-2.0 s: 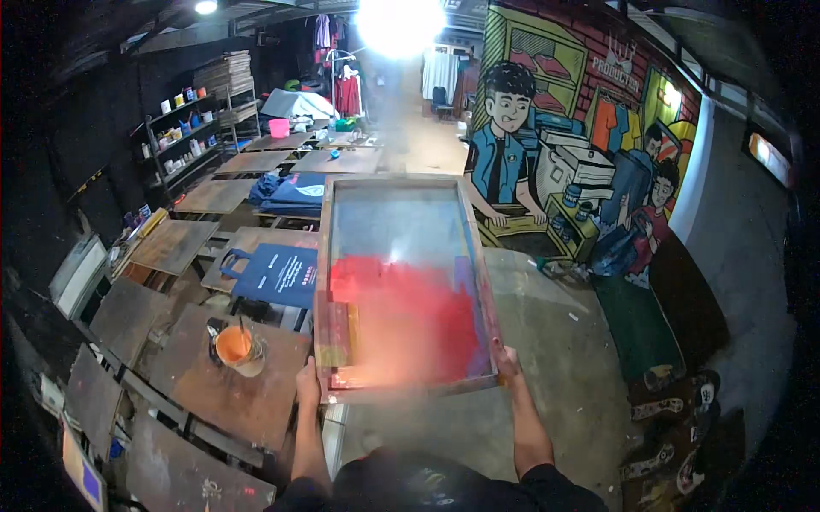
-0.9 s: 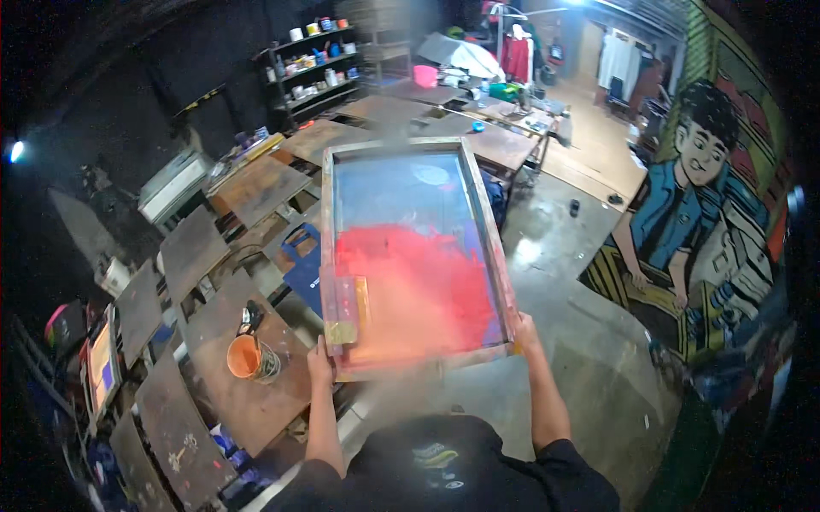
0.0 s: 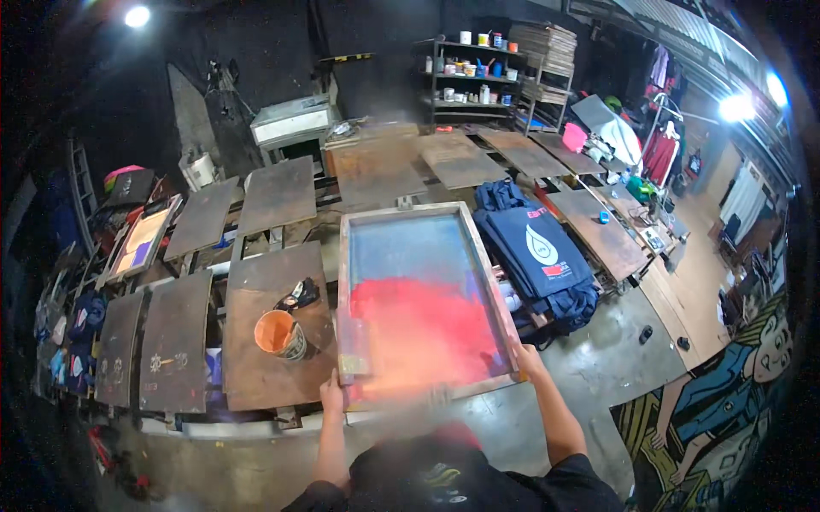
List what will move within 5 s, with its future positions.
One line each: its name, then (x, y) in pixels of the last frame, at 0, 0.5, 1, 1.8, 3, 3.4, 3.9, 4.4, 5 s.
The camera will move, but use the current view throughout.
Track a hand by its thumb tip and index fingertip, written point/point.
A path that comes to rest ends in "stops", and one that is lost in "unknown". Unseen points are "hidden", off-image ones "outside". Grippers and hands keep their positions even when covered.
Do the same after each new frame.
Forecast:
wooden squeegee: (357, 347) (362, 340) (366, 329) (372, 334) (377, 339) (370, 321) (412, 311) (430, 288) (388, 313)
left hand: (332, 368)/(346, 377) (341, 358)/(353, 368) (345, 354)/(356, 363) (339, 363)/(349, 373) (370, 359)/(359, 363) (345, 335)/(345, 337) (396, 311)/(388, 303) (421, 309)/(414, 297) (389, 337)/(386, 334)
right hand: (511, 336)/(511, 355) (506, 310)/(507, 332) (502, 299)/(505, 320) (494, 316)/(497, 326) (494, 318)/(502, 321) (498, 310)/(510, 305) (438, 313)/(432, 288) (427, 285)/(419, 295) (411, 317)/(405, 312)

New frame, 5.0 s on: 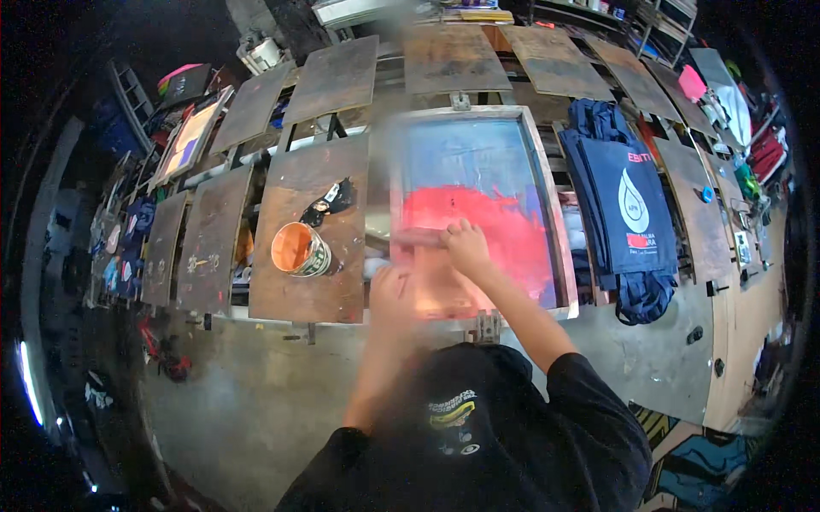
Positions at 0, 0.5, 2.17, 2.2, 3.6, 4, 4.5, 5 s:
wooden squeegee: (425, 241) (436, 295) (426, 235) (429, 232) (429, 248) (447, 269) (445, 270) (444, 263)
left hand: (412, 280)/(410, 275) (428, 304)/(419, 287) (421, 238)/(407, 219) (424, 235)/(412, 213) (424, 256)/(405, 237) (439, 281)/(432, 259) (433, 282)/(425, 263) (433, 275)/(425, 257)
right hand: (454, 247)/(449, 239) (457, 299)/(456, 286) (446, 245)/(444, 229) (449, 243)/(449, 228) (448, 261)/(449, 240) (464, 283)/(467, 262) (458, 284)/(462, 265) (456, 275)/(462, 260)

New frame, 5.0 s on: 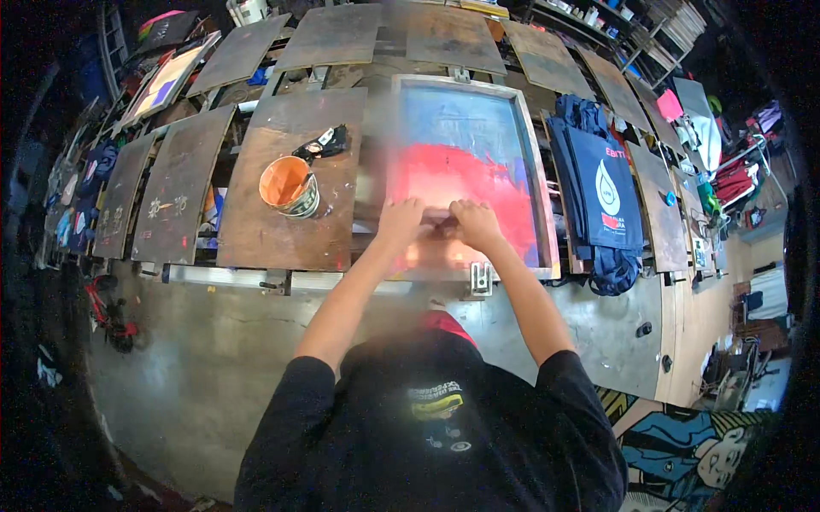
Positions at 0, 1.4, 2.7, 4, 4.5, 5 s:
left hand: (427, 227)/(420, 208) (420, 217)/(412, 202) (419, 238)/(415, 217) (421, 221)/(416, 202) (429, 215)/(432, 194) (426, 217)/(409, 210)
right hand: (448, 230)/(456, 215) (449, 208)/(445, 202) (442, 244)/(446, 225) (447, 222)/(448, 209) (449, 223)/(463, 208) (440, 211)/(439, 197)

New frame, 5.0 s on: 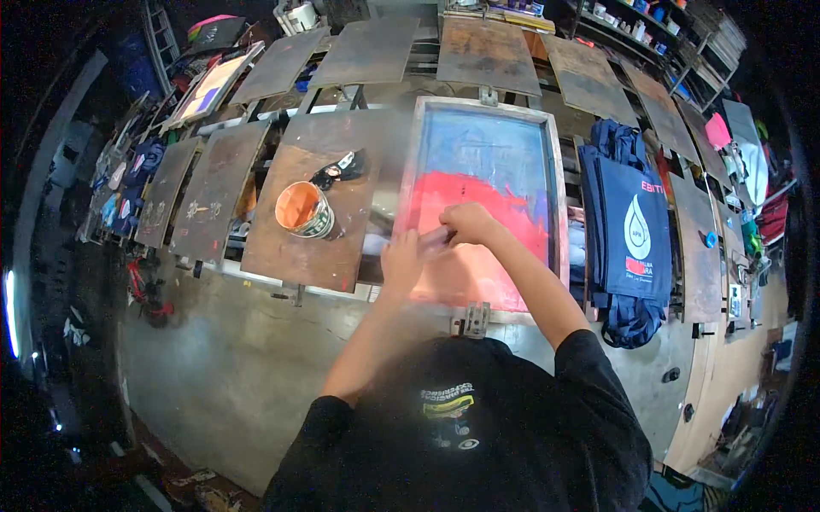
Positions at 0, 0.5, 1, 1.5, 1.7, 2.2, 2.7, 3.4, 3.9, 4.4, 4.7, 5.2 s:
wooden squeegee: (433, 239) (446, 267) (438, 257) (439, 257) (444, 223) (422, 273) (442, 254) (464, 227) (425, 273) (434, 256) (434, 251) (438, 251)
left hand: (432, 248)/(415, 240) (442, 282)/(427, 275) (430, 278)/(417, 269) (437, 270)/(421, 257) (431, 235)/(423, 220) (405, 272)/(414, 251) (424, 248)/(434, 233) (452, 225)/(463, 209) (413, 277)/(407, 260) (425, 264)/(414, 246) (428, 263)/(419, 242) (428, 263)/(424, 240)
right hand: (450, 242)/(451, 228) (459, 252)/(456, 247) (447, 245)/(445, 244) (454, 249)/(454, 246) (465, 231)/(464, 227) (445, 282)/(447, 277) (459, 263)/(464, 263) (476, 246)/(478, 245) (448, 268)/(448, 266) (452, 270)/(456, 252) (455, 269)/(454, 250) (450, 274)/(460, 255)

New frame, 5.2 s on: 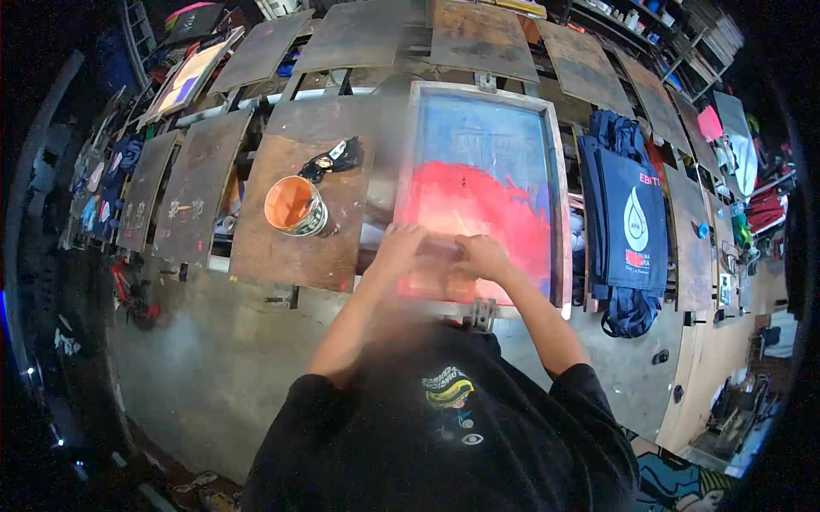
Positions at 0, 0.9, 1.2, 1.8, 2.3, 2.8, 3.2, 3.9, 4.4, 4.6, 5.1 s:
wooden squeegee: (438, 247) (444, 242) (441, 260) (443, 238) (431, 244) (442, 242) (510, 247) (502, 239) (479, 219) (443, 226) (489, 224)
left hand: (429, 260)/(424, 236) (435, 254)/(428, 230) (431, 266)/(427, 244) (436, 253)/(428, 228) (426, 259)/(412, 243) (437, 252)/(427, 229) (495, 239)/(514, 226) (496, 224)/(505, 218) (463, 220)/(477, 198) (434, 231)/(433, 203) (477, 229)/(489, 206)
right hand: (452, 271)/(461, 250) (456, 264)/(466, 245) (455, 281)/(466, 261) (458, 258)/(469, 239) (453, 250)/(453, 236) (463, 252)/(467, 237) (504, 266)/(523, 264) (488, 256)/(509, 257) (481, 234)/(500, 230) (454, 237)/(467, 220) (494, 246)/(509, 237)

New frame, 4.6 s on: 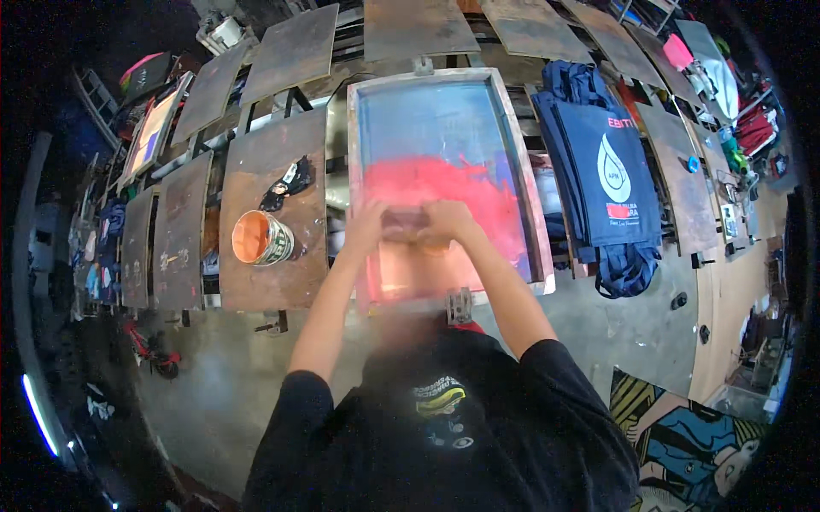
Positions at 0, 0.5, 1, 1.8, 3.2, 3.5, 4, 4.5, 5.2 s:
wooden squeegee: (405, 223) (451, 211) (433, 224) (433, 223) (430, 224) (423, 220) (422, 221) (395, 223) (389, 259)
left hand: (397, 229)/(390, 202) (439, 219)/(446, 193) (419, 228)/(430, 201) (420, 225)/(435, 199) (417, 223)/(429, 203) (419, 202)/(429, 196) (411, 207)/(431, 190) (383, 233)/(376, 212) (377, 263)/(366, 245)
right hand: (418, 231)/(429, 211) (461, 232)/(475, 219) (439, 246)/(455, 233) (435, 243)/(456, 233) (424, 240)/(445, 232) (419, 235)/(444, 232) (419, 233)/(445, 230) (409, 234)/(420, 217) (412, 270)/(416, 250)

